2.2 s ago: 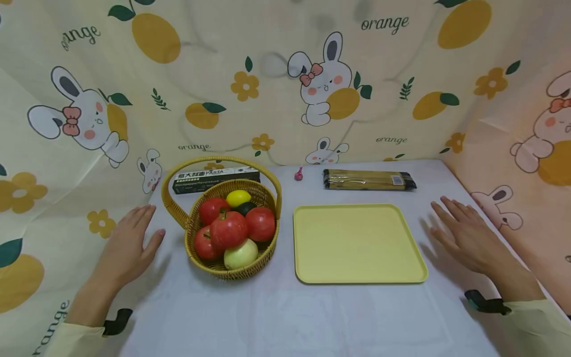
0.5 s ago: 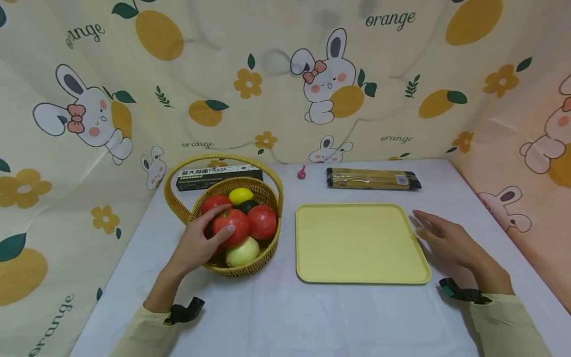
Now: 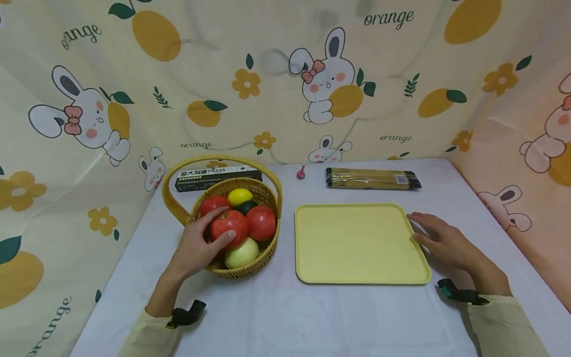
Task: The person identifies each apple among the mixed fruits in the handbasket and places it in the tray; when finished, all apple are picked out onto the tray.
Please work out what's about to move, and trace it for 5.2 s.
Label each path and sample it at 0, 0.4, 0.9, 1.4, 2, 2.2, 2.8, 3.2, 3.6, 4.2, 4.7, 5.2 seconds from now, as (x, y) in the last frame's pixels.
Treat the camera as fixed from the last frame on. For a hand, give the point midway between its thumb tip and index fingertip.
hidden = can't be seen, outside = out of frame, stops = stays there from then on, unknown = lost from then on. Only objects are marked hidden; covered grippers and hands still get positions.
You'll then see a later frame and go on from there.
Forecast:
red apple: (229, 228) (229, 229) (229, 230) (238, 225) (323, 217) (348, 217) (382, 216) (389, 217) stops
left hand: (238, 220) (239, 221) (239, 221) (249, 222) (333, 214) (358, 213) (391, 214) (396, 215) (388, 217) (323, 235) (275, 221) (275, 222)

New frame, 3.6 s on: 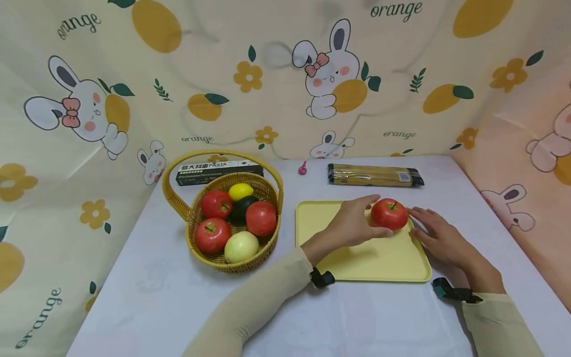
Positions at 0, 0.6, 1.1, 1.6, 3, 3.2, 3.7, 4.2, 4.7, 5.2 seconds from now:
red apple: (261, 218) (261, 218) (261, 218) (265, 217) (295, 212) (321, 208) (364, 198) (356, 204) (350, 213) (352, 216)
left hand: (390, 215) (324, 232) (276, 218) (276, 218) (303, 211) (329, 206) (369, 195) (363, 200) (358, 210) (358, 214)

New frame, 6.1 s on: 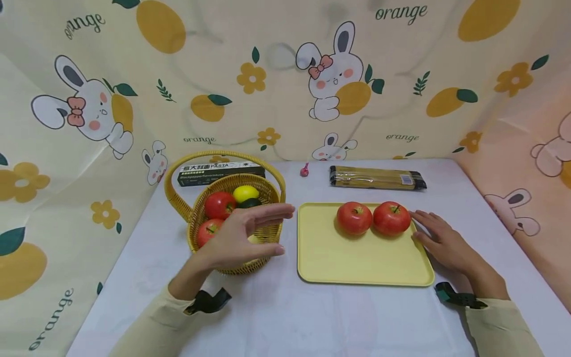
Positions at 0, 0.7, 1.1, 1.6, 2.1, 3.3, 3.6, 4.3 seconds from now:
red apple: (210, 233) (215, 236) (221, 232) (224, 230) (234, 220) (377, 244) (394, 251) (401, 255)
left hand: (294, 228) (223, 235) (230, 230) (232, 228) (242, 219) (383, 243) (401, 248) (411, 253)

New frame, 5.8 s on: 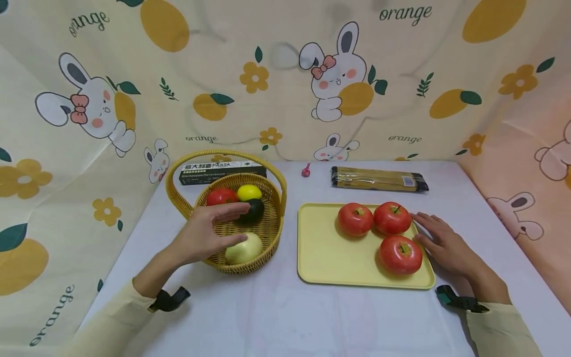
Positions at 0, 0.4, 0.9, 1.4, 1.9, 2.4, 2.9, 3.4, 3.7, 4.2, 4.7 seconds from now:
red apple: (221, 199) (223, 204) (226, 204) (228, 204) (235, 204) (263, 223) (309, 241) (342, 250) (351, 255) (358, 249) (359, 249)
left hand: (254, 224) (233, 206) (234, 203) (236, 203) (243, 203) (269, 222) (316, 239) (350, 247) (360, 251) (367, 247) (352, 248)

